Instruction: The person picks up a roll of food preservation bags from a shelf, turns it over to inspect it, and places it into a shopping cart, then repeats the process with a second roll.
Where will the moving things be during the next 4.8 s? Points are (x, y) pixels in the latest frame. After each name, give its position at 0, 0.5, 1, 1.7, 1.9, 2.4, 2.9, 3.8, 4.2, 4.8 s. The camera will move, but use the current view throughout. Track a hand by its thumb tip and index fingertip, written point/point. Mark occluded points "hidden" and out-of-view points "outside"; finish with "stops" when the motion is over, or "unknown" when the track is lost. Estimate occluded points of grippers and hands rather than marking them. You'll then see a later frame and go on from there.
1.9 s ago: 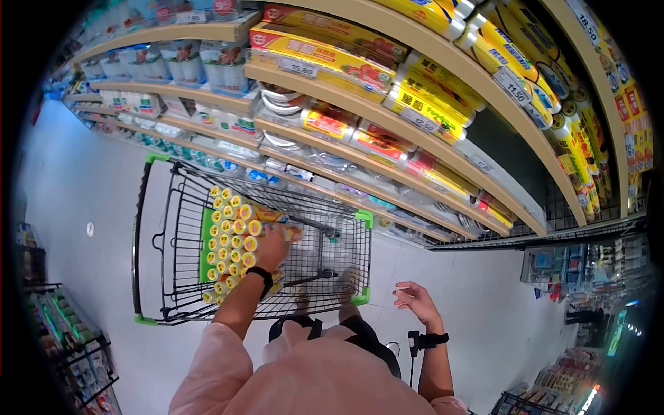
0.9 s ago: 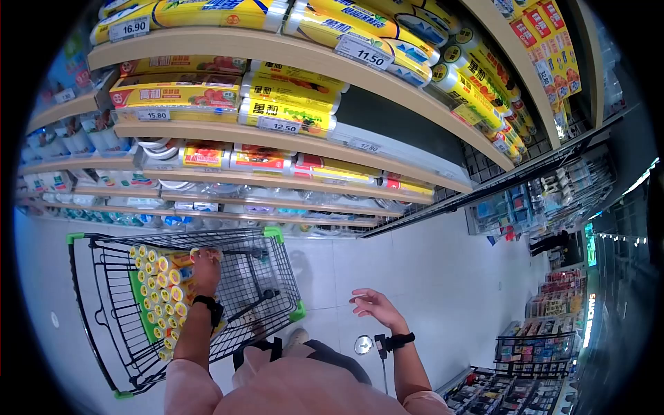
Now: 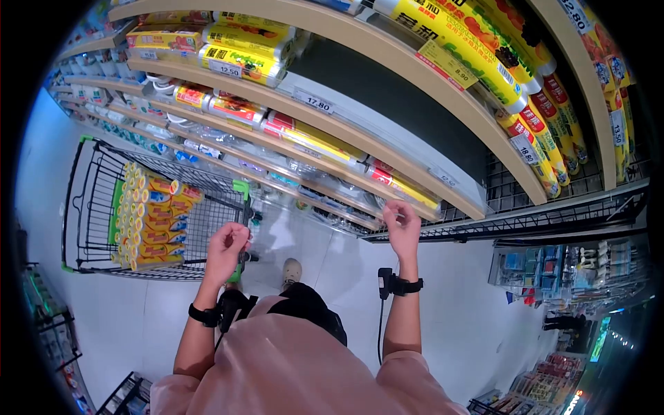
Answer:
long yellow food bag roll with blue end: hidden hidden (390, 52) (390, 52) (386, 50) (386, 70) (375, 74) (290, 272) (314, 286) (321, 322)
left hand: (246, 230)/(247, 234) (257, 258)/(257, 254) (219, 255)/(215, 246) (243, 221)/(240, 215) (241, 217)/(239, 211) (232, 228)/(230, 220) (215, 248)/(214, 243) (178, 255)/(191, 210) (223, 279)/(235, 263) (242, 335)/(247, 324)
right hand: (386, 209)/(387, 204) (414, 208)/(417, 205) (433, 157)/(444, 142) (408, 78)/(416, 71) (408, 78)/(416, 65) (408, 97)/(415, 79) (398, 111)/(406, 87) (353, 326)/(341, 291) (406, 310)/(398, 290) (398, 340)/(395, 325)

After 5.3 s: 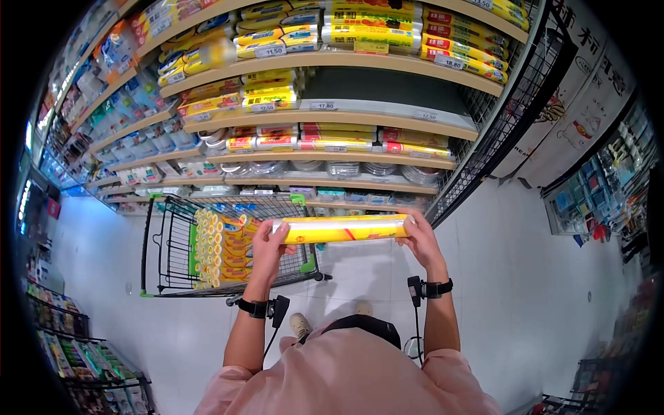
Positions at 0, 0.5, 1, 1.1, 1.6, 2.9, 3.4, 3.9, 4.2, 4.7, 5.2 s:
long yellow food bag roll with blue end: (342, 228) (286, 241) (293, 226) (295, 217) (301, 213) (237, 238) (240, 235) (238, 236) (236, 232) (242, 243) (242, 243)
left hand: (284, 223)/(285, 223) (218, 232)/(227, 233) (228, 214)/(237, 213) (235, 211)/(239, 198) (269, 209)/(261, 191) (229, 235)/(222, 230) (231, 236)/(226, 228) (227, 243)/(226, 233) (226, 242)/(223, 230) (218, 231)/(214, 227) (209, 215)/(210, 216)
right hand: (405, 218)/(400, 211) (345, 228)/(338, 232) (347, 208)/(340, 218) (349, 207)/(342, 216) (346, 201)/(338, 199) (317, 236)/(318, 239) (312, 252)/(312, 253) (295, 236)/(296, 237) (291, 241)/(292, 240) (298, 256)/(301, 256) (317, 250)/(317, 250)

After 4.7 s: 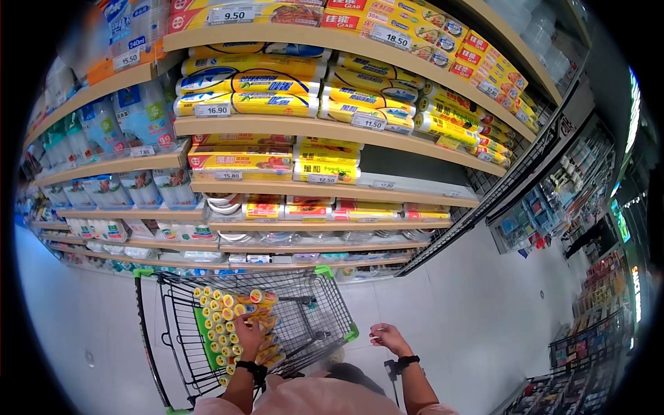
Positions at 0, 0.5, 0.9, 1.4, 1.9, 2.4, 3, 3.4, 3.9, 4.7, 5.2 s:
short yellow food bag roll with fruit print: hidden (327, 151) (327, 151) (327, 151) (327, 151) (327, 151) (329, 146) (346, 149) (362, 212) (404, 280) (400, 297)
left hand: (257, 320)/(250, 317) (271, 312)/(269, 312) (295, 333)/(292, 326) (315, 345)/(309, 339) (283, 314)/(278, 311) (245, 306)/(241, 303) (243, 299)/(241, 298) (261, 287)/(261, 287) (299, 267)/(301, 260) (403, 301)/(391, 278) (439, 315)/(428, 290)
right hand: (372, 331)/(371, 330) (388, 322)/(383, 321) (393, 315)/(388, 315) (391, 301)/(386, 299) (384, 245)/(381, 239) (353, 155)/(367, 144) (353, 143)/(362, 135) (368, 148)/(373, 152) (398, 209)/(393, 197) (436, 269)/(426, 260) (415, 282)/(398, 290)

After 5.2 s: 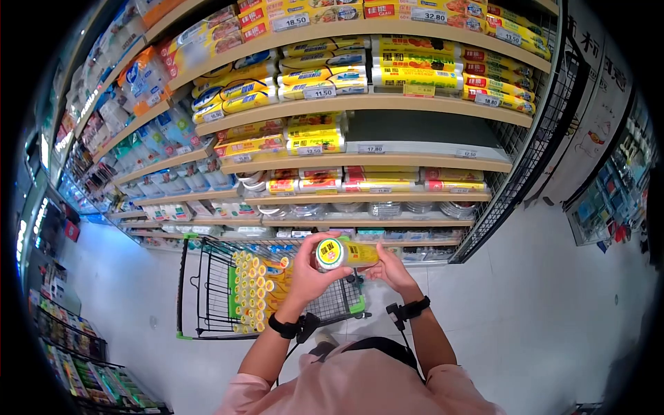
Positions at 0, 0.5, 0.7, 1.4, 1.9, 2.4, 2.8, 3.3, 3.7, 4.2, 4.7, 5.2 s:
short yellow food bag roll with fruit print: (347, 253) (360, 266) (351, 264) (335, 249) (343, 251) (337, 250) (337, 253) (339, 249) (350, 248) (332, 250) (306, 278) (291, 289)
left hand: (351, 270)/(333, 236) (368, 285)/(358, 248) (364, 282)/(346, 247) (293, 245)/(297, 235) (292, 244)/(306, 245) (284, 242)/(297, 255) (289, 251)/(300, 248) (291, 244)/(305, 251) (317, 277)/(306, 252) (328, 265)/(314, 231) (302, 285)/(299, 263) (286, 283)/(276, 277)
right hand: (379, 243)/(364, 252) (359, 256)/(348, 254) (360, 253)/(347, 252) (382, 241)/(376, 230) (386, 241)/(380, 231) (373, 255)/(371, 232) (378, 237)/(371, 239) (378, 244)/(373, 233) (387, 242)/(383, 220) (319, 262)/(326, 236) (305, 282)/(306, 263) (306, 284)/(311, 279)

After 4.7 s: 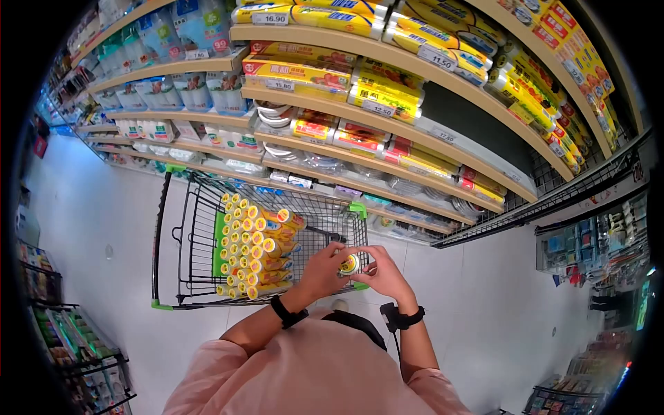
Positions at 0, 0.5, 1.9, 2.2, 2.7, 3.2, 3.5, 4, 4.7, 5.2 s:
short yellow food bag roll with fruit print: (349, 265) (304, 260) (292, 231) stops
short yellow food bag roll with fruit print: (388, 88) (388, 88) (388, 88) (388, 88) (388, 88) (387, 89) (401, 100) (349, 182) (332, 215) (320, 203)
left hand: (351, 277)/(354, 253) (302, 254)/(289, 244) (305, 233)/(303, 227) (296, 227)/(296, 226) (327, 232)/(321, 228) (333, 237)/(329, 228) (330, 227)/(327, 224) (315, 184)/(309, 158) (331, 238)/(318, 194) (267, 186)/(275, 172)
right hand: (355, 275)/(358, 250) (344, 270)/(347, 263) (351, 252)/(347, 251) (366, 228)/(365, 222) (415, 113)/(427, 96) (407, 106)/(417, 104) (420, 115)/(431, 112) (389, 205)/(395, 181) (333, 228)/(343, 193) (357, 225)/(373, 195)

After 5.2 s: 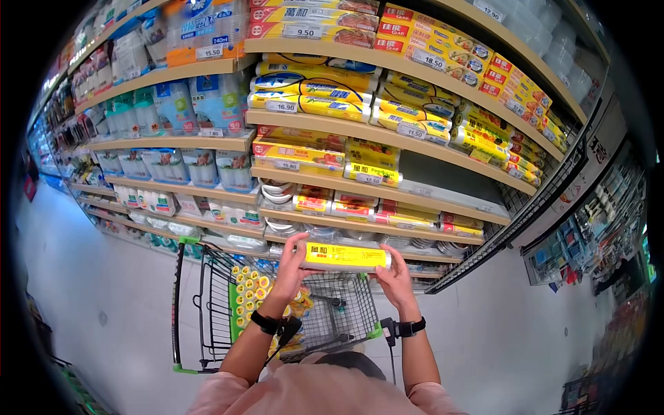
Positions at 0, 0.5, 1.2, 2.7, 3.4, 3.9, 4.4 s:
short yellow food bag roll with fruit print: (345, 256) (341, 254) (334, 253) (320, 260) (336, 277) (316, 312) (302, 319)
left hand: (304, 247)/(307, 236) (291, 240)/(306, 242) (297, 249)/(293, 243) (294, 258)/(309, 267) (309, 282)/(302, 279) (311, 315)/(296, 311) (307, 324)/(288, 319)
right hand: (377, 268)/(383, 245) (378, 261)/(380, 236) (372, 255)/(370, 237) (341, 269)/(342, 236) (363, 282)/(364, 264) (382, 290)/(382, 285) (399, 314)/(399, 310)

